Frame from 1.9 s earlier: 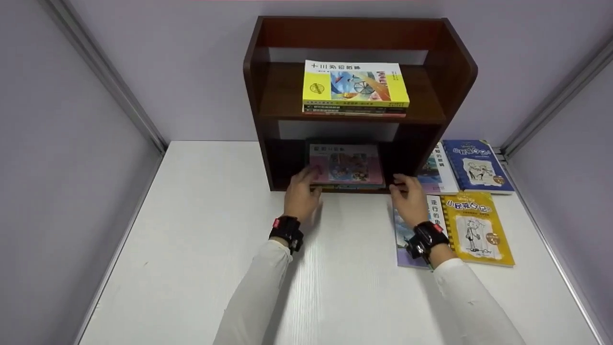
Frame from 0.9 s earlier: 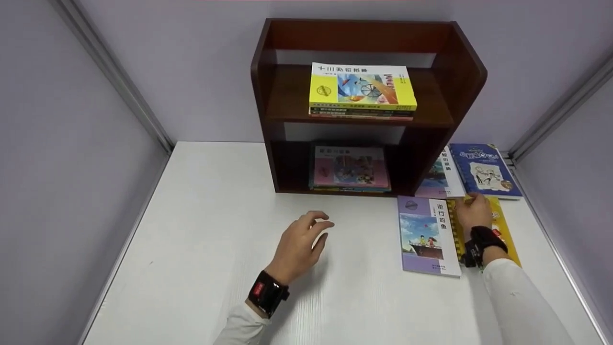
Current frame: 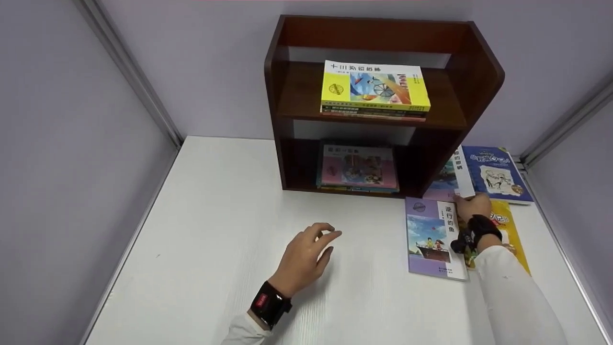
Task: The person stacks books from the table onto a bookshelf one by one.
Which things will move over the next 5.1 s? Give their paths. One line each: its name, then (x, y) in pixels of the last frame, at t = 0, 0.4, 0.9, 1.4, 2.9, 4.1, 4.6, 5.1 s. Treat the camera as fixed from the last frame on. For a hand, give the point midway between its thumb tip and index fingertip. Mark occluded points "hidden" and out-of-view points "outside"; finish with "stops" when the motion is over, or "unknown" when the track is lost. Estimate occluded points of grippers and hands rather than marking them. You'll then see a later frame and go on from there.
pink and white book with whale cover: (448, 174) (455, 174) (482, 158) (494, 195) (359, 254) (358, 229) (370, 216) (380, 180)
left hand: (335, 241) (335, 242) (338, 243) (345, 244) (318, 228) (320, 227) (328, 219) (331, 184)
right hand: (459, 198) (475, 176) (511, 178) (538, 217) (409, 244) (394, 243) (411, 222) (427, 192)

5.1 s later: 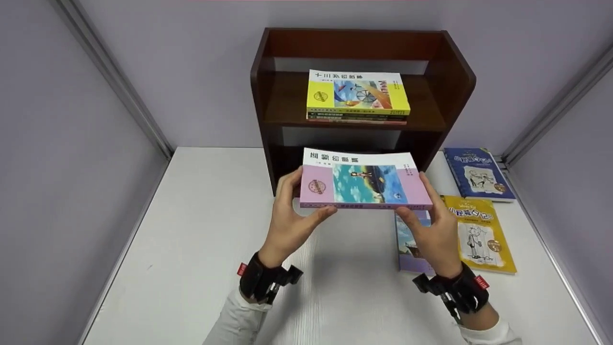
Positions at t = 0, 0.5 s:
pink and white book with whale cover: (363, 180) (370, 136)
left hand: (319, 187) (320, 145)
right hand: (410, 191) (417, 149)

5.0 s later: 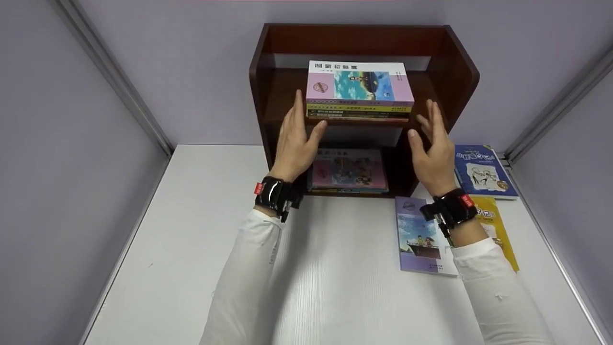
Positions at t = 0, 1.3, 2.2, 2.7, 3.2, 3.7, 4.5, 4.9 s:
purple and white book with boat cover: (423, 237) (426, 235) (416, 246) (408, 253) (401, 250) (391, 249) (377, 259) (370, 255)
left hand: (310, 106) (341, 238) (345, 256) (344, 256) (339, 248) (342, 235) (361, 234) (348, 239)
right hand: (421, 115) (424, 208) (419, 221) (415, 228) (414, 213) (400, 214) (372, 233) (386, 235)

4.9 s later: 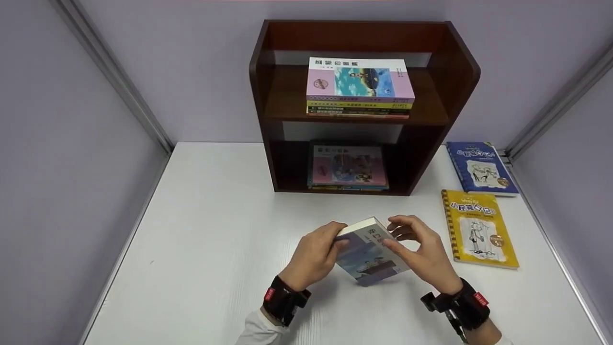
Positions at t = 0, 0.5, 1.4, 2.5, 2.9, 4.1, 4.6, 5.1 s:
purple and white book with boat cover: (371, 252) (364, 231) (358, 217) (353, 171) (352, 167) (348, 164) stops
left hand: (348, 236) (324, 222) (321, 218) (317, 180) (318, 177) (320, 178) (320, 174) (317, 179)
right hand: (386, 232) (404, 234) (391, 233) (385, 185) (383, 180) (378, 177) (379, 177) (384, 176)

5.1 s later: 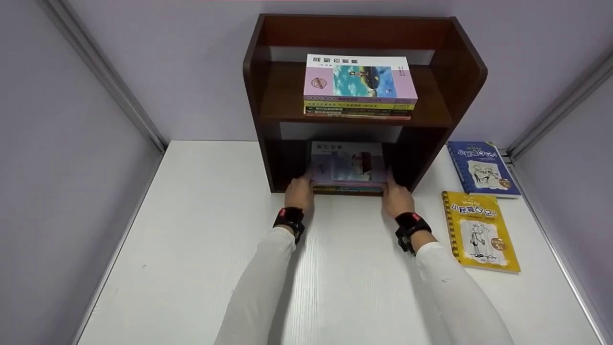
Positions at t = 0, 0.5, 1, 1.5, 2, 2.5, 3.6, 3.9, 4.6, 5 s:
yellow Wimpy Kid book: (480, 231) (480, 231) (480, 231) (480, 231) (480, 231) (479, 231) (479, 236) (478, 240) (451, 233) (406, 243)
left hand: (315, 180) (313, 182) (315, 176) (313, 179) (319, 198) (322, 224) (326, 236) (325, 236) (330, 232) (332, 233)
right hand: (383, 177) (381, 181) (383, 178) (393, 182) (442, 196) (493, 232) (484, 250) (490, 249) (473, 243) (428, 248)

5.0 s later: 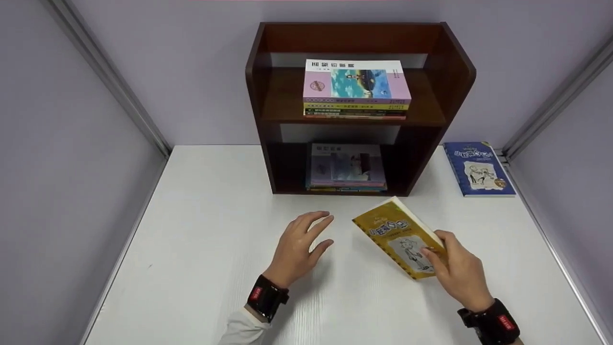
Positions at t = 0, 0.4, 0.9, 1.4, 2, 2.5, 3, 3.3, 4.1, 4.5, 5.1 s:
yellow Wimpy Kid book: (404, 238) (364, 248) (347, 253) (350, 241) (341, 220) (344, 213) (351, 204) (354, 199) (367, 152) (369, 119) (362, 98)
left hand: (332, 229) (329, 231) (325, 242) (314, 234) (302, 220) (301, 214) (309, 213) (312, 209) (315, 162) (315, 129) (315, 104)
right hand: (426, 243) (391, 250) (371, 253) (393, 230) (388, 226) (391, 226) (393, 224) (398, 218) (415, 167) (419, 133) (410, 108)

